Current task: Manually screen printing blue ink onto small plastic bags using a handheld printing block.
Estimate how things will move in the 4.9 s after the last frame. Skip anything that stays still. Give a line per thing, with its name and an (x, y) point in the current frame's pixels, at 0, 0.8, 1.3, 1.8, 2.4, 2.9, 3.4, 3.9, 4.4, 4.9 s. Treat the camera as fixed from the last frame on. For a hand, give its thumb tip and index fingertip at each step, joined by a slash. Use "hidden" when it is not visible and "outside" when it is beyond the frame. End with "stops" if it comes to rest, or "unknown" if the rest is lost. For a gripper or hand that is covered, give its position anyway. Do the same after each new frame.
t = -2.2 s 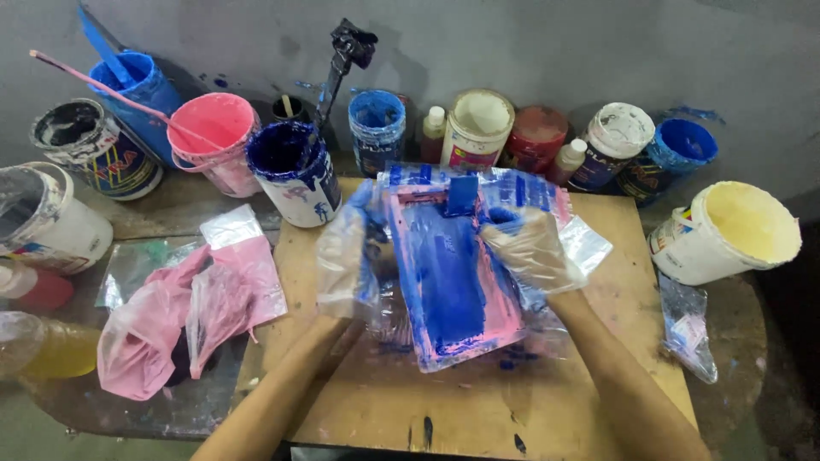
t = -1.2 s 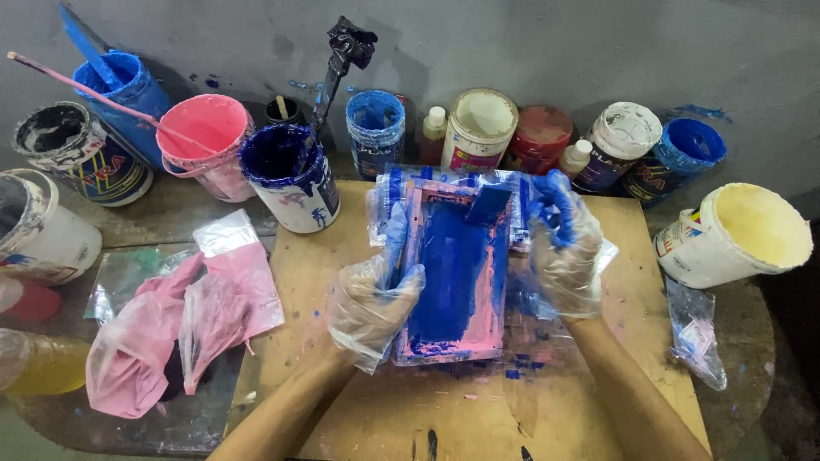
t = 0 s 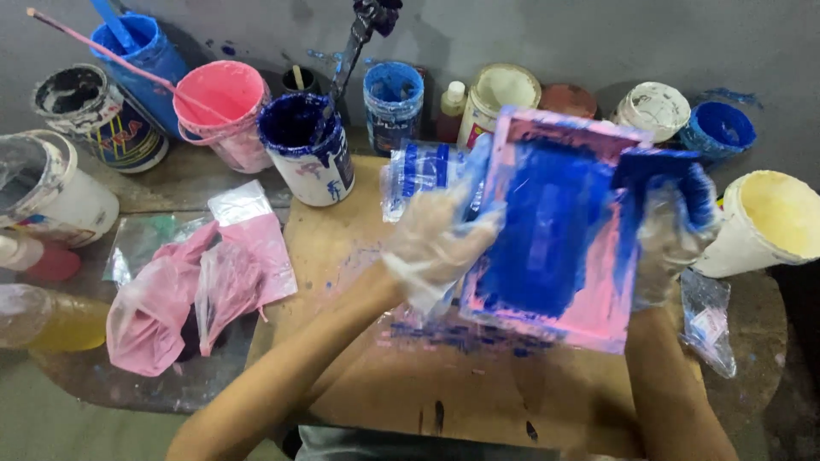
pink screen printing frame with blue ink: (557, 230) (382, 287) (390, 289) (391, 291) (393, 291) (390, 292) (387, 289) (391, 293) (390, 295) (385, 299)
small blue squeegee: (651, 168) (427, 251) (427, 252) (427, 256) (426, 258) (399, 244) (378, 236) (374, 288) (372, 286) (371, 255)
left hand: (496, 205)/(484, 158) (378, 245)/(369, 216) (356, 258)/(345, 249) (353, 272)/(337, 277) (373, 290)/(355, 283) (376, 286)/(358, 270) (377, 284)/(359, 258) (377, 284)/(357, 250) (377, 286)/(358, 242) (380, 285)/(362, 226)
right hand: (637, 190)/(650, 174) (441, 257)/(432, 247) (448, 252)/(444, 245) (445, 256)/(442, 250) (443, 262)/(443, 249) (406, 257)/(401, 245) (380, 251)/(381, 243) (385, 304)/(375, 287) (387, 301)/(380, 292) (389, 264)/(384, 255)

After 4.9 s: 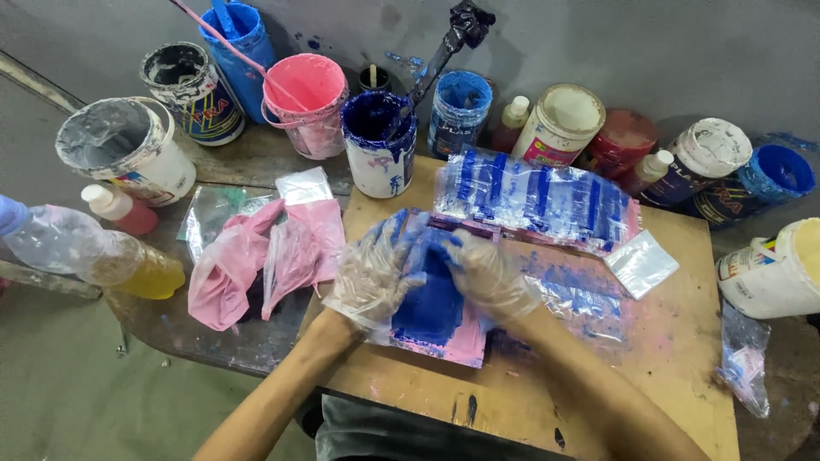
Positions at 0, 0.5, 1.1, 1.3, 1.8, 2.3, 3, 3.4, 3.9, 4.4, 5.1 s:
pink screen printing frame with blue ink: (438, 289) (438, 289) (438, 288) (439, 284) (436, 283) (368, 253) (399, 241) (478, 281) (479, 292) stops
small blue squeegee: (441, 246) (447, 271) (462, 297) (527, 238) (530, 245) (553, 243) (507, 259) (574, 236) (550, 243) (545, 246) (499, 256)
left hand: (435, 276)/(426, 220) (429, 276)/(422, 223) (425, 270)/(413, 225) (418, 259)/(401, 228) (402, 250)/(389, 237) (334, 245)/(321, 224) (360, 229)/(348, 213) (431, 257)/(423, 260) (449, 261)/(435, 272) (444, 273)/(431, 282) (446, 268)/(429, 278)
right hand: (441, 258)/(437, 250) (445, 282)/(441, 273) (468, 285)/(463, 272) (532, 245)/(534, 237) (540, 246)/(549, 237) (543, 247)/(538, 237) (534, 251)/(517, 269) (599, 237)/(602, 222) (568, 247)/(575, 239) (561, 250)/(561, 240) (505, 265)/(507, 252)

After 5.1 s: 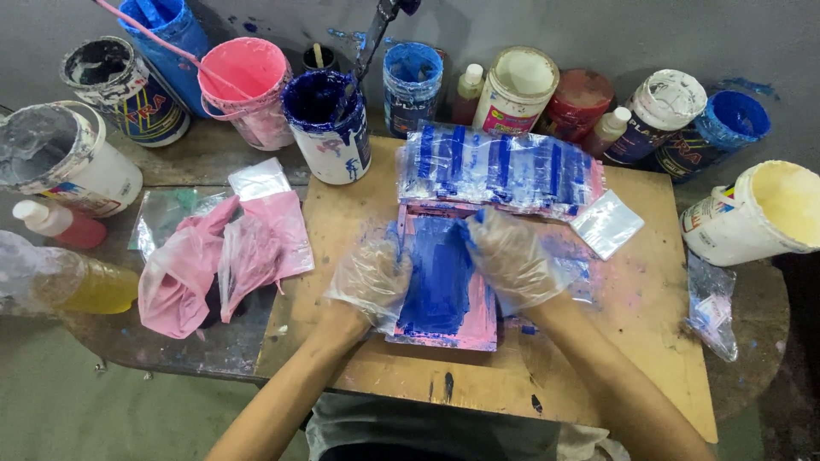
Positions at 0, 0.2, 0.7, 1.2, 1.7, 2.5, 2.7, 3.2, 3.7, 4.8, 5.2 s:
pink screen printing frame with blue ink: (443, 275) (442, 275) (443, 273) (445, 277) (448, 275) (449, 273) (447, 276) (449, 277) (444, 274) (426, 263) (355, 242)
small blue squeegee: (464, 233) (455, 257) (424, 314) (445, 254) (452, 241) (452, 229) (446, 239) (453, 278) (448, 271) (540, 223) (549, 228)
left hand: (412, 251)/(397, 263) (412, 247)/(396, 258) (409, 249)/(392, 257) (411, 249)/(394, 253) (414, 251)/(397, 253) (413, 255)/(396, 257) (412, 258)/(395, 261) (410, 262)/(393, 268) (411, 258)/(395, 267) (369, 238)/(376, 248) (319, 234)/(303, 218)
right hand: (471, 241)/(471, 227) (461, 274)/(455, 253) (426, 318)/(414, 307) (449, 252)/(436, 254) (445, 256)/(441, 245) (450, 241)/(445, 228) (458, 238)/(447, 240) (452, 295)/(442, 280) (459, 282)/(444, 277) (535, 211)/(543, 209) (549, 217)/(532, 220)

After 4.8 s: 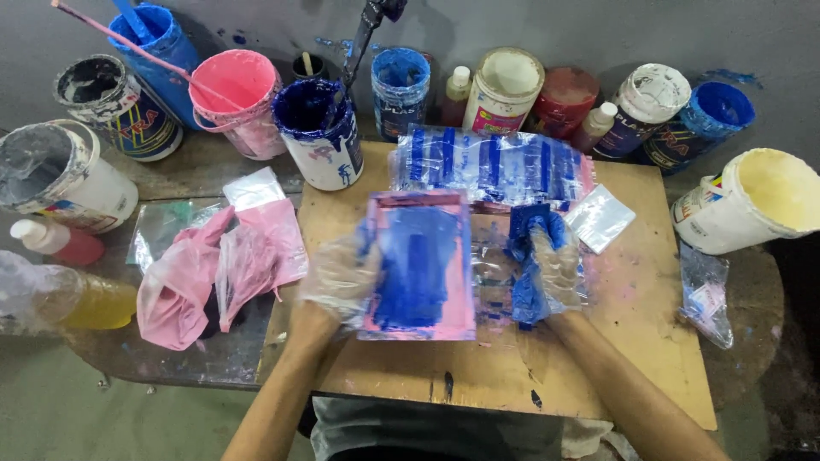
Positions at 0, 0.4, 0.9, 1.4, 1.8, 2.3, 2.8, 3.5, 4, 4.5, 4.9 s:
pink screen printing frame with blue ink: (418, 265) (347, 247) (392, 243) (496, 260) (494, 272) (498, 279) (493, 275) stops
small blue squeegee: (528, 220) (536, 225) (516, 223) (575, 212) (559, 218) (554, 222) (548, 225) (512, 236) (499, 307) (488, 233) (497, 310)
left hand: (360, 242)/(368, 252) (311, 240)/(295, 226) (331, 228)/(342, 250) (470, 250)/(446, 259) (470, 267)/(441, 277) (468, 271)/(445, 286) (464, 271)/(441, 282) (460, 272)/(439, 282) (454, 279)/(436, 283) (452, 277)/(439, 279) (456, 280)/(445, 282)
right hand: (523, 209)/(531, 207) (535, 214)/(520, 218) (541, 216)/(516, 221) (595, 220)/(595, 208) (570, 215)/(575, 207) (567, 214)/(568, 216) (564, 219)/(556, 225) (513, 234)/(516, 226) (510, 312)/(485, 295) (495, 244)/(486, 232) (504, 314)/(485, 309)

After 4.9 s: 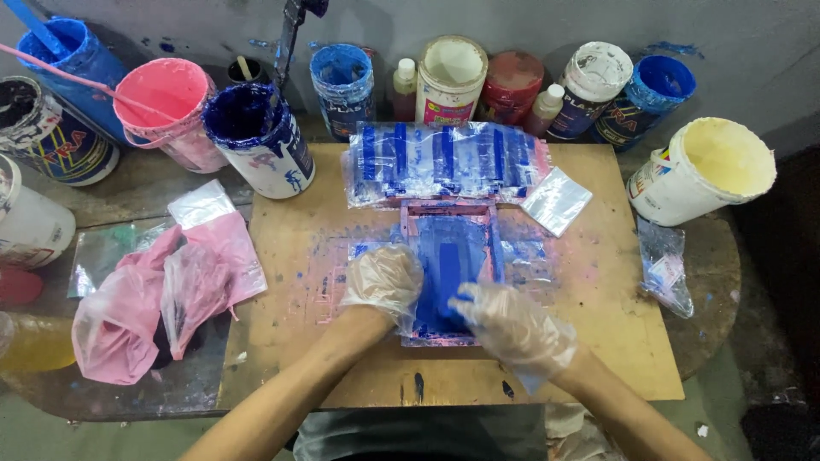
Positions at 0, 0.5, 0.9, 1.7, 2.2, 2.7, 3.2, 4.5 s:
pink screen printing frame with blue ink: (454, 271) (455, 276) (456, 274) (455, 274) (457, 276) (456, 276) (456, 271) (391, 215)
small blue squeegee: (460, 305) (449, 227) (453, 263) (449, 232) (460, 314) (448, 235) (540, 213) (524, 221)
left hand: (421, 277)/(412, 281) (411, 278)/(405, 283) (409, 278)/(405, 283) (410, 279)/(404, 284) (410, 281)/(405, 286) (412, 278)/(405, 284) (417, 273)/(404, 277) (372, 207)/(363, 199)
right hand: (467, 309)/(448, 305) (463, 232)/(440, 214) (478, 274)/(456, 268) (454, 242)/(443, 232) (471, 315)/(447, 308) (456, 242)/(439, 227) (529, 223)/(526, 207) (555, 205)/(533, 213)

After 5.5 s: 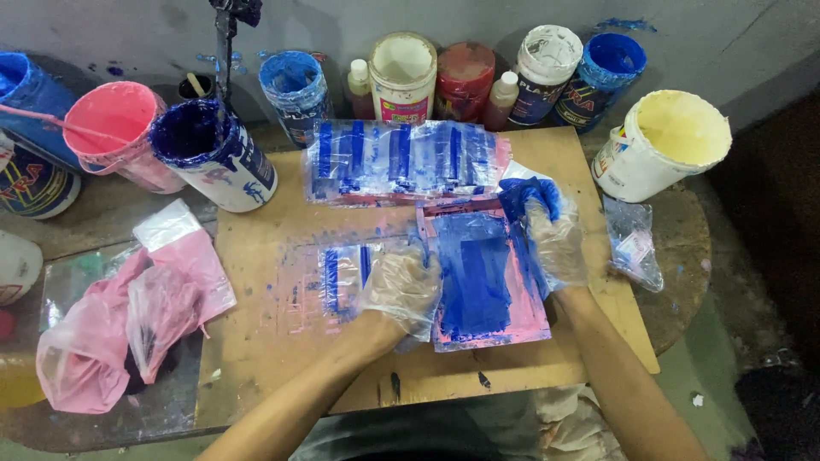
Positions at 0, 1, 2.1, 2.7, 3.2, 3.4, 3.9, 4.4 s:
small blue squeegee: (516, 199) (513, 198) (486, 271) (471, 242) (478, 249) (463, 225) (482, 276) (479, 266)
left hand: (432, 263)/(425, 256) (443, 267)/(432, 285) (437, 276)/(429, 292) (430, 272)/(429, 284) (437, 280)/(428, 294) (436, 277)/(428, 289) (435, 276)/(429, 287) (444, 278)/(430, 291)
right hand: (539, 198)/(536, 193) (536, 196)/(531, 197) (490, 290)/(476, 280) (479, 248)/(467, 239) (470, 263)/(452, 242) (462, 232)/(451, 219) (499, 288)/(476, 279) (499, 273)/(475, 259)

